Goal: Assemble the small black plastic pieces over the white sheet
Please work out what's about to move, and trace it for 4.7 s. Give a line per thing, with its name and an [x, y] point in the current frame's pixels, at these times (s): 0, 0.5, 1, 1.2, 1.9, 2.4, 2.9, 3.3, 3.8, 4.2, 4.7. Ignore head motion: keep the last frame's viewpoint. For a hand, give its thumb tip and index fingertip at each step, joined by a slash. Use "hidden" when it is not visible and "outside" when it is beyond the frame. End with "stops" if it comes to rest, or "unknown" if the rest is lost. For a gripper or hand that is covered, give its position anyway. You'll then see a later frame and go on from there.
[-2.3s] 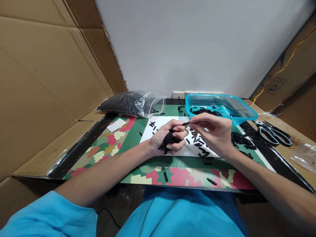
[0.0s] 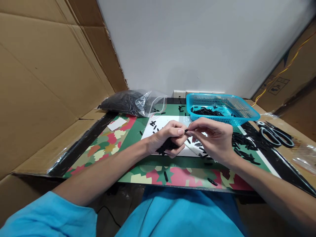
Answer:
bunch of black plastic pieces: [167, 145] [167, 146] [166, 144] [166, 144] [166, 146] [166, 146] [164, 143] [163, 143] [164, 141] stops
left hand: [187, 132]/[178, 139] [188, 134]/[174, 138] [185, 131]/[173, 137] [186, 132]/[174, 137] [186, 134]/[173, 139] [188, 136]/[175, 141] [184, 131]/[168, 134] [183, 132]/[170, 135] [183, 128]/[170, 133] [181, 126]/[169, 132] [185, 127]/[171, 132]
right hand: [189, 132]/[189, 133] [191, 132]/[191, 136] [190, 133]/[191, 133] [189, 133]/[191, 133] [190, 133]/[189, 136] [189, 135]/[191, 139] [191, 131]/[193, 133] [188, 136]/[188, 134] [189, 134]/[189, 134] [191, 132]/[191, 132] [189, 130]/[188, 129]

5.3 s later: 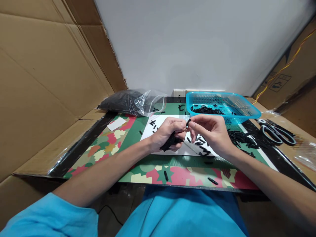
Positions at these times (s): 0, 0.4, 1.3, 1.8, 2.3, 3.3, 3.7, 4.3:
bunch of black plastic pieces: [170, 142] [171, 142] [168, 134] [168, 135] [169, 134] [169, 138] stops
small black plastic piece: [166, 176] [166, 176] [166, 176] [167, 178] [168, 173] [184, 125] [186, 125] [189, 123]
left hand: [189, 123]/[179, 131] [190, 123]/[180, 132] [179, 119]/[172, 123] [179, 119]/[172, 123] [180, 120]/[173, 124] [186, 120]/[175, 129] [187, 119]/[177, 130] [187, 120]/[179, 131]
right hand: [189, 126]/[188, 126] [189, 125]/[188, 128] [190, 137]/[194, 139] [172, 170]/[167, 174] [172, 166]/[171, 170] [187, 129]/[188, 129] [187, 131]/[188, 122] [190, 126]/[195, 125]

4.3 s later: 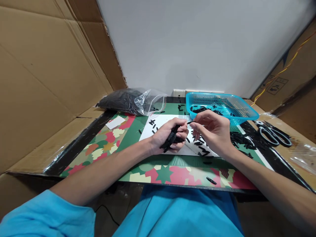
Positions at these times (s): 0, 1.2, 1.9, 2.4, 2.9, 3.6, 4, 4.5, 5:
small black plastic piece: hidden hidden hidden [182, 130] [185, 124] stops
left hand: [187, 120]/[179, 130] [185, 122]/[175, 128] [182, 113]/[174, 126] [182, 114]/[174, 125] [187, 121]/[177, 131] [186, 121]/[175, 130] stops
right hand: [190, 126]/[195, 125] [191, 125]/[190, 124] [205, 111]/[203, 107] [189, 129]/[188, 131] [194, 127]/[192, 128] [194, 126]/[190, 125] stops

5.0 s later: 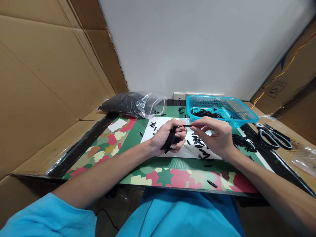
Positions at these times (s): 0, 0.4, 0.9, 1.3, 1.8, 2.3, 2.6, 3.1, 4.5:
small black plastic piece: [187, 126] [187, 125] [187, 126] [203, 110] hidden hidden hidden hidden hidden
right hand: [193, 128]/[190, 129] [194, 127]/[189, 128] [193, 129]/[191, 129] [207, 111]/[205, 111] [180, 144]/[175, 140] [184, 139]/[181, 139] [190, 131]/[191, 130] [191, 128]/[189, 129] [192, 128]/[190, 127]

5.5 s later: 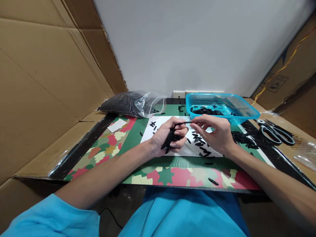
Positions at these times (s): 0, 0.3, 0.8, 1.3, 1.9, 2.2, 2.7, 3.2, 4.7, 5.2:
small black plastic piece: [188, 122] [188, 122] [186, 124] [196, 112] hidden hidden hidden hidden hidden hidden
right hand: [193, 125]/[191, 126] [193, 125]/[190, 126] [193, 126]/[191, 127] [200, 116]/[199, 119] [190, 125]/[190, 127] [190, 124]/[188, 126] [191, 124]/[190, 125] [190, 125]/[190, 126] [192, 124]/[190, 127] [193, 125]/[190, 128]

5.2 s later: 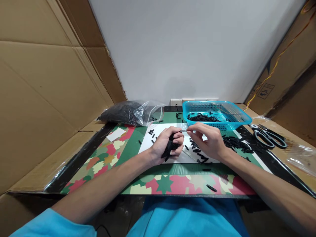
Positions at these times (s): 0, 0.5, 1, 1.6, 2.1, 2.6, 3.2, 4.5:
small black plastic piece: [184, 131] [199, 114] hidden hidden hidden hidden hidden hidden
small black plastic piece: hidden hidden hidden hidden [179, 141] [183, 132] stops
left hand: [183, 128]/[174, 138] [183, 129]/[175, 138] [183, 135]/[179, 141] [185, 133]/[181, 143] [185, 137]/[180, 144] [183, 131]/[177, 140] [183, 130]/[175, 139] [182, 130]/[175, 138]
right hand: [190, 132]/[187, 135] [201, 116]/[200, 115] [182, 146]/[174, 146] [180, 145]/[179, 148] [183, 141]/[183, 144] [188, 133]/[185, 133] [187, 134]/[186, 134] [189, 133]/[189, 134]

